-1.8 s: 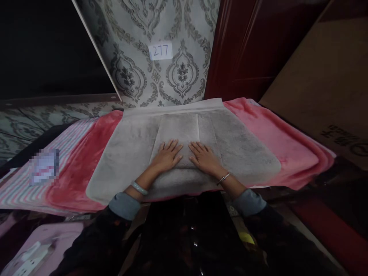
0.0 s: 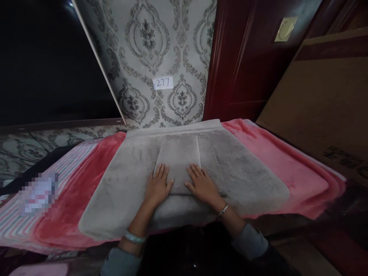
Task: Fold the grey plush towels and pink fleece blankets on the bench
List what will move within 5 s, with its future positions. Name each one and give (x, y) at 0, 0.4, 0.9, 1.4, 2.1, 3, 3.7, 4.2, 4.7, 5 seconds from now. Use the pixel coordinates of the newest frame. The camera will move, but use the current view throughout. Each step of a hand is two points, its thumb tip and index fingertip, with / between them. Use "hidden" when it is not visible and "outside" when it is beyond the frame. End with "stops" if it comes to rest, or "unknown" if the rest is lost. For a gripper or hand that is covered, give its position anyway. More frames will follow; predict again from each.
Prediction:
left hand: (172, 180)/(169, 168) (169, 164)/(170, 154) (183, 160)/(183, 151) (167, 168)/(169, 159) (183, 186)/(184, 173) (185, 181)/(187, 169) (185, 186)/(188, 173) (184, 187)/(188, 173) (179, 185)/(182, 172) (176, 183)/(175, 170)
right hand: (185, 183)/(187, 169) (194, 164)/(192, 155) (186, 159)/(184, 151) (197, 165)/(196, 155) (200, 185)/(199, 172) (190, 163)/(188, 153) (188, 146)/(188, 139) (180, 142)/(180, 136) (170, 143)/(169, 137) (162, 150)/(161, 144)

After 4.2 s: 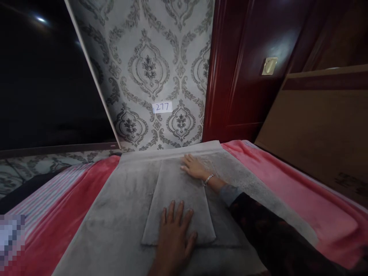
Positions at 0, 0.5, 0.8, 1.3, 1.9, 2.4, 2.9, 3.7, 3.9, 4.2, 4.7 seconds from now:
left hand: (190, 232)/(193, 212) (182, 229)/(186, 210) (179, 225)/(177, 206) (177, 223)/(176, 205) (183, 220)/(177, 204) (184, 227)/(179, 207) (151, 235)/(151, 218) (212, 244)/(208, 219) (213, 239)/(209, 213) (208, 232)/(208, 211) (191, 226)/(201, 212)
right hand: (181, 168)/(181, 160) (171, 169)/(169, 162) (162, 178)/(160, 170) (180, 169)/(179, 162) (201, 211)/(197, 195) (205, 243)/(198, 217) (219, 256)/(212, 227) (240, 237)/(230, 220) (237, 229)/(230, 217) (234, 225)/(232, 213) (246, 227)/(241, 202)

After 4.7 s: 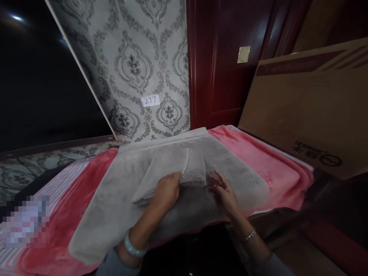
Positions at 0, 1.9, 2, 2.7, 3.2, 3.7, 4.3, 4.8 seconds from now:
small folded grey plush towel: (173, 171) (173, 179) (175, 186) (182, 173) (183, 178) stops
right hand: (214, 184)/(214, 170) (199, 157)/(201, 161) (198, 162)/(202, 167) (203, 154)/(204, 151) (179, 175)/(176, 166) (180, 179)/(177, 170) (173, 162)/(172, 154) (192, 156)/(192, 151)

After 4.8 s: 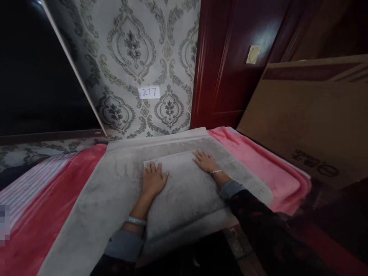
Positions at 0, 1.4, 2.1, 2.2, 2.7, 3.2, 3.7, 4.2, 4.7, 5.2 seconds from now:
left hand: (166, 173)/(159, 164) (173, 204)/(168, 188) (188, 218)/(178, 195) (182, 221)/(171, 197) (193, 198)/(189, 183) (192, 196)/(184, 180) (167, 185)/(163, 173) (183, 172)/(176, 162) (155, 167)/(147, 163) (184, 163)/(181, 156)
right hand: (194, 159)/(193, 153) (224, 188)/(221, 175) (199, 192)/(194, 180) (199, 193)/(193, 180) (213, 171)/(212, 159) (211, 174)/(209, 166) (201, 166)/(197, 158) (189, 170)/(187, 161) (189, 169)/(187, 160) (187, 159)/(183, 154)

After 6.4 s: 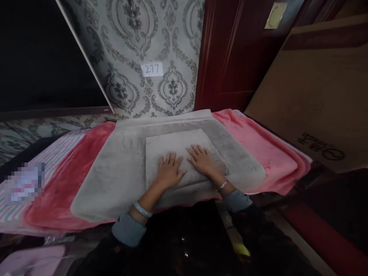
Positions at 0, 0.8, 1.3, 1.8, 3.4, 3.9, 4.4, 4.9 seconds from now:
left hand: (184, 171)/(181, 158) (199, 169)/(199, 158) (172, 178)/(166, 163) (156, 178)/(153, 165) (152, 160)/(150, 162) (173, 180)/(168, 165) (171, 178)/(165, 165) (166, 164)/(163, 160)
right hand: (189, 159)/(187, 150) (220, 146)/(210, 142) (220, 148)/(210, 145) (215, 150)/(214, 144) (208, 140)/(207, 139) (181, 149)/(180, 141) (181, 149)/(181, 141) (181, 152)/(181, 142)

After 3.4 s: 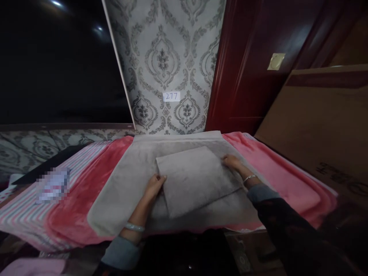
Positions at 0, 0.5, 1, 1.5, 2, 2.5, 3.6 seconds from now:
left hand: (168, 174)/(165, 175) (185, 197)/(181, 180) (184, 195)/(178, 180) (180, 179)/(177, 175) (180, 168)/(173, 160) (180, 167)/(173, 159) (167, 171)/(165, 163)
right hand: (221, 160)/(219, 159) (193, 166)/(193, 158) (194, 166)/(193, 158) (193, 169)/(193, 159) (193, 157)/(192, 152) (207, 161)/(207, 154) (237, 189)/(243, 182)

